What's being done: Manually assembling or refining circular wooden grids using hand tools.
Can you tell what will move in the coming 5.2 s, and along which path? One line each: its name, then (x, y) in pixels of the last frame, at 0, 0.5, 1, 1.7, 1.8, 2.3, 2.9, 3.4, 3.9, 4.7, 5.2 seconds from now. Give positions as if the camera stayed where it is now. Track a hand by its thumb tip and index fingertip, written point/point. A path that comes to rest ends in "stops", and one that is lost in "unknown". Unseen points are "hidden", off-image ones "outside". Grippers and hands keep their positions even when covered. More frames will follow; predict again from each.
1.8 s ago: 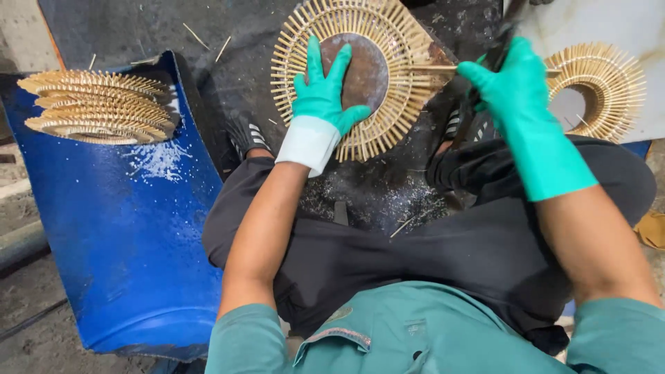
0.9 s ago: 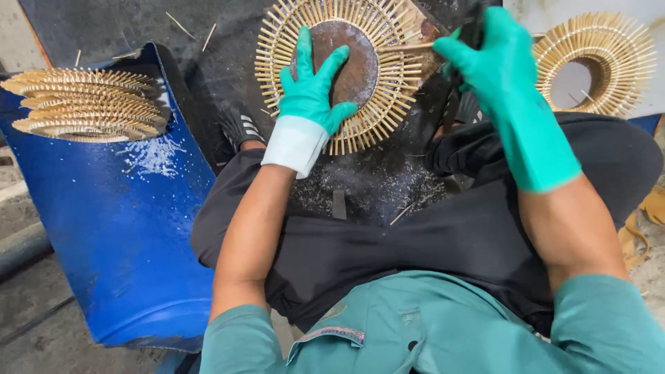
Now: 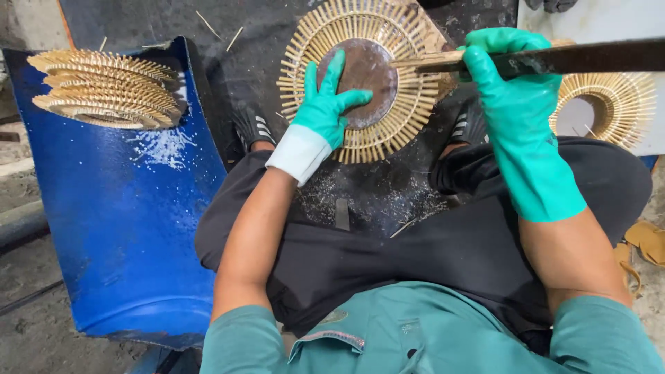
circular bamboo spoke grid: (362, 80) (354, 79) (357, 80) (421, 78) (452, 82) (378, 80) (330, 73) (337, 66) (337, 70) (331, 65) (331, 74)
long dark metal blade: (551, 59) (545, 36) (494, 31) (460, 33) (464, 42) (483, 86) (453, 174) (441, 156) (440, 153) (437, 148) (436, 146)
brown disc with square peg: (357, 83) (352, 84) (355, 85) (438, 87) (436, 88) (374, 81) (329, 75) (335, 69) (338, 72) (331, 66) (331, 74)
flat bamboo stick: (468, 55) (461, 29) (430, 72) stops
left hand: (338, 122)/(367, 97) (341, 104)/(323, 61) (282, 90)/(276, 90) (404, 106)/(412, 79) (433, 116)/(443, 80) (376, 84)/(371, 66) (354, 101)/(332, 33) (353, 106)/(350, 35) (362, 88)/(361, 33) (356, 86)/(357, 37) (360, 98)/(360, 45)
right hand: (471, 59)/(481, 48) (482, 32)/(494, 22) (452, 51)/(452, 63) (450, 57)/(431, 51) (463, 60)/(438, 51) (499, 47)/(482, 45) (450, 151)/(456, 113) (434, 139)/(437, 110) (433, 131)/(437, 103) (431, 132)/(439, 103) (432, 124)/(439, 96)

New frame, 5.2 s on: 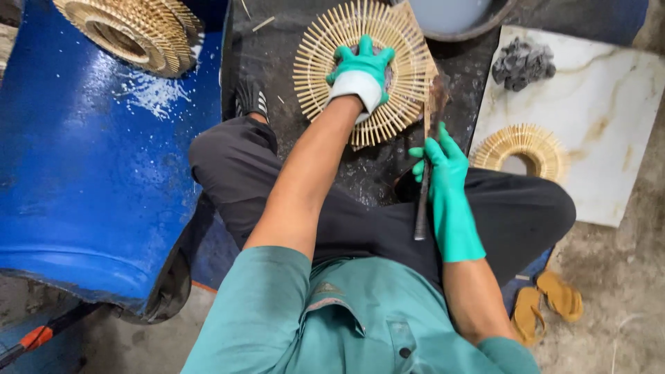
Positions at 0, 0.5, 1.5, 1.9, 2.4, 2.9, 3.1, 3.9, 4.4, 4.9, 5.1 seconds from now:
left hand: (381, 99)/(393, 59) (379, 98)/(389, 44) (379, 102)/(388, 37) (383, 93)/(393, 43) (378, 86)/(392, 40) (384, 101)/(397, 45) (381, 104)/(397, 45) (384, 99)/(397, 44) (384, 103)/(396, 41) (384, 100)/(394, 32) (390, 99)/(398, 37)

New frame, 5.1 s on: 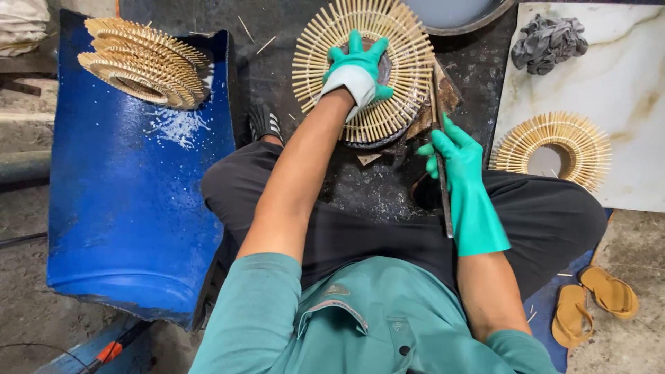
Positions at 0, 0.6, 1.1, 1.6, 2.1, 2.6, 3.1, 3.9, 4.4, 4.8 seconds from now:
left hand: (384, 102)/(386, 40) (377, 104)/(393, 48) (383, 95)/(389, 38) (382, 98)/(383, 31) (387, 97)/(387, 38) (386, 103)/(390, 36) (390, 101)/(396, 43) (392, 98)/(395, 37) (390, 105)/(401, 43) (389, 105)/(404, 49)

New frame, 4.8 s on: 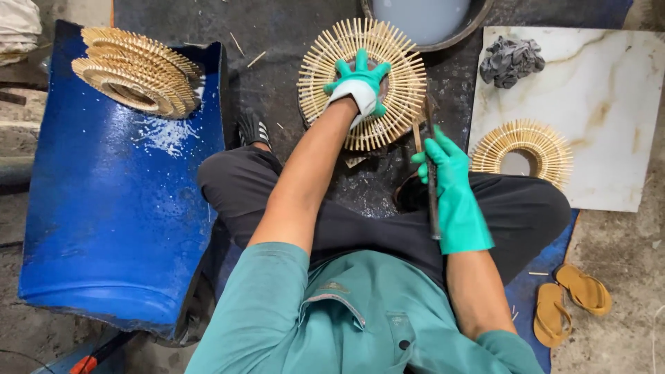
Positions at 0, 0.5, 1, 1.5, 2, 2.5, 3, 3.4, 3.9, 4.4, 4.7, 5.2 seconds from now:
left hand: (377, 118)/(389, 68) (377, 116)/(389, 65) (378, 113)/(387, 63) (381, 109)/(383, 56) (384, 115)/(388, 71) (378, 120)/(382, 64) (381, 118)/(385, 69) (381, 117)/(386, 70) (384, 110)/(384, 63) (380, 116)/(382, 63) (382, 117)/(383, 71) (380, 116)/(379, 66)
right hand: (431, 143)/(435, 128) (430, 147)/(433, 131) (428, 152)/(432, 137) (424, 154)/(428, 140) (424, 149)/(429, 134) (426, 149)/(429, 135) (426, 145)/(430, 131) (426, 145)/(431, 131) (423, 156)/(427, 142) (424, 153)/(429, 138) stops

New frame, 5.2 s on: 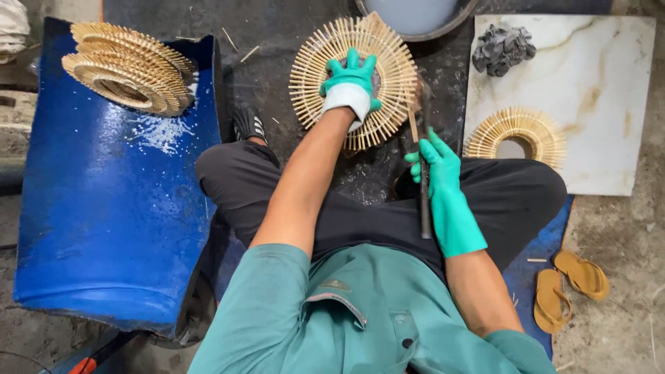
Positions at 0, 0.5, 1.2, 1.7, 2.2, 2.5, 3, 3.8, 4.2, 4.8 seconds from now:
left hand: (377, 109)/(374, 58) (371, 115)/(378, 63) (372, 111)/(372, 59) (371, 111)/(374, 65) (366, 115)/(369, 60) (361, 120)/(372, 66) (358, 123)/(365, 62) (339, 126)/(367, 72) (360, 120)/(362, 63) (366, 107)/(351, 57)

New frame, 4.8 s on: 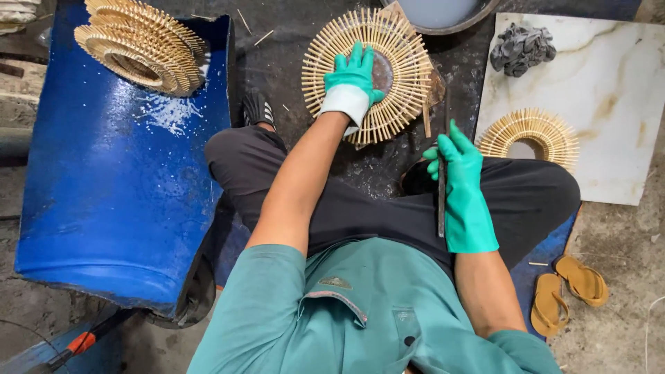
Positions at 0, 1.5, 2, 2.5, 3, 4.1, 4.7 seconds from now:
circular bamboo spoke grid: (367, 76) (359, 73) (358, 82) (356, 77) (352, 87) (406, 73) (509, 182)
long dark metal blade: (444, 159) (428, 155) (427, 152) (435, 161) (437, 163) hidden outside
brown disc with square peg: (367, 77) (366, 71) (368, 80) (362, 76) (349, 107) stops
left hand: (379, 100)/(367, 46) (363, 103)/(340, 53) (348, 114)/(352, 61) (354, 108)/(346, 58) (311, 105)/(290, 92) (367, 110)/(365, 95) (468, 167)/(462, 161)
right hand: (439, 138)/(443, 122) (426, 136)/(428, 122) (427, 134)/(430, 120) (428, 137)/(432, 120) (447, 119)/(454, 102) (506, 74)/(507, 66) (663, 61)/outside

